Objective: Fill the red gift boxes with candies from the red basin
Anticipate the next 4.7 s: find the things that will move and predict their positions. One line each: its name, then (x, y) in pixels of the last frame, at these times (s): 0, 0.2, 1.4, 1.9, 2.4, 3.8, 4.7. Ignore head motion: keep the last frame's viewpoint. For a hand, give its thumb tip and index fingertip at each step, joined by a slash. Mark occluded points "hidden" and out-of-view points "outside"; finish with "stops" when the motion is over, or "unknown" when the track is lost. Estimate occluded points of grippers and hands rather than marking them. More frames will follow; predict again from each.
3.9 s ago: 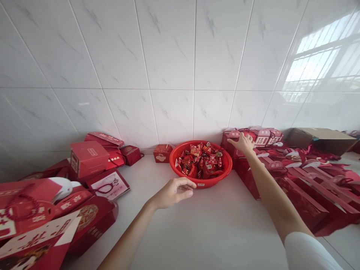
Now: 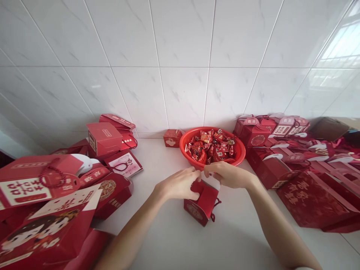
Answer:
small red gift box with cord handles: (201, 200) (204, 206) (212, 206) (204, 195) stops
handful of red wrapped candies: hidden hidden hidden hidden hidden (222, 135) (233, 137)
left hand: (197, 198)/(198, 186) (203, 203)/(206, 182) unknown
right hand: (217, 174)/(205, 180) (213, 177)/(207, 184) (235, 210)/(219, 185) (220, 201)/(207, 172) (227, 153)/(223, 148) (224, 136)/(224, 134) (231, 136)/(232, 136)

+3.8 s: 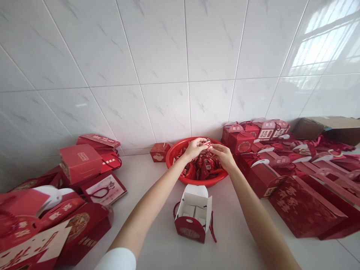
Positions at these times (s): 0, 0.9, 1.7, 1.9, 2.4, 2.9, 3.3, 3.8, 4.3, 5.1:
handful of red wrapped candies: (209, 146) (219, 147) (216, 148) (216, 149) (216, 149) (216, 150) (214, 149) (208, 154) (216, 148) (210, 151)
left hand: (209, 145)/(210, 141) (210, 168)/(203, 165) (202, 148)/(203, 154) (202, 161)/(203, 160) (201, 158)/(199, 159) (197, 152)/(202, 146) (198, 151)/(202, 146) (202, 146)/(201, 143) (198, 167)/(204, 165) (200, 154)/(204, 150)
right hand: (210, 148)/(210, 145) (218, 147)/(219, 146) (214, 148)/(218, 147) (214, 148)/(218, 148) (214, 148)/(218, 148) (213, 149)/(218, 148) (212, 149)/(217, 148) (206, 155)/(204, 150) (213, 145)/(216, 145) (212, 146)/(211, 145)

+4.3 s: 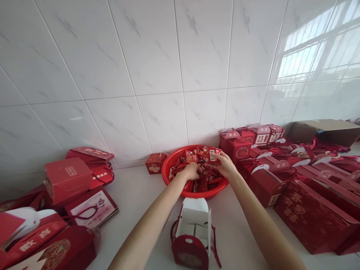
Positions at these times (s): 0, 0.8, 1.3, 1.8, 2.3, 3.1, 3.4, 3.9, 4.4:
small red gift box with cord handles: (192, 235) (192, 235) (192, 235) (195, 239) (195, 237) (198, 237) (200, 240) (204, 249) (203, 246)
handful of red wrapped candies: (214, 155) (207, 158) (194, 194) (190, 217) (196, 239) hidden hidden hidden hidden
left hand: (197, 177)/(203, 174) (197, 162)/(201, 157) (185, 220)/(188, 219) (191, 259)/(187, 207) (190, 259)/(181, 202) (194, 236)/(182, 191) (196, 244)/(177, 191) (201, 245)/(200, 239) (199, 247)/(199, 233)
right hand: (210, 153)/(213, 152) (209, 153)/(208, 152) (188, 208)/(201, 194) (180, 223)/(189, 220) (192, 207)/(192, 203) (200, 222)/(200, 221) (205, 207)/(207, 207) (203, 214)/(204, 210) (209, 235)/(203, 218)

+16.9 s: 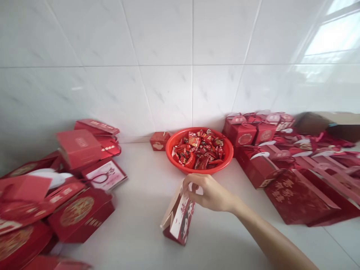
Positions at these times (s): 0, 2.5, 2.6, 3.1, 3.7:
red and white gift box with cartoon couple: (179, 214) (188, 204) (188, 204) (183, 194) (183, 196)
right hand: (187, 194)/(184, 194) (200, 186)/(197, 186) (200, 186)/(196, 186) (199, 188)/(196, 191) (213, 151)/(210, 151)

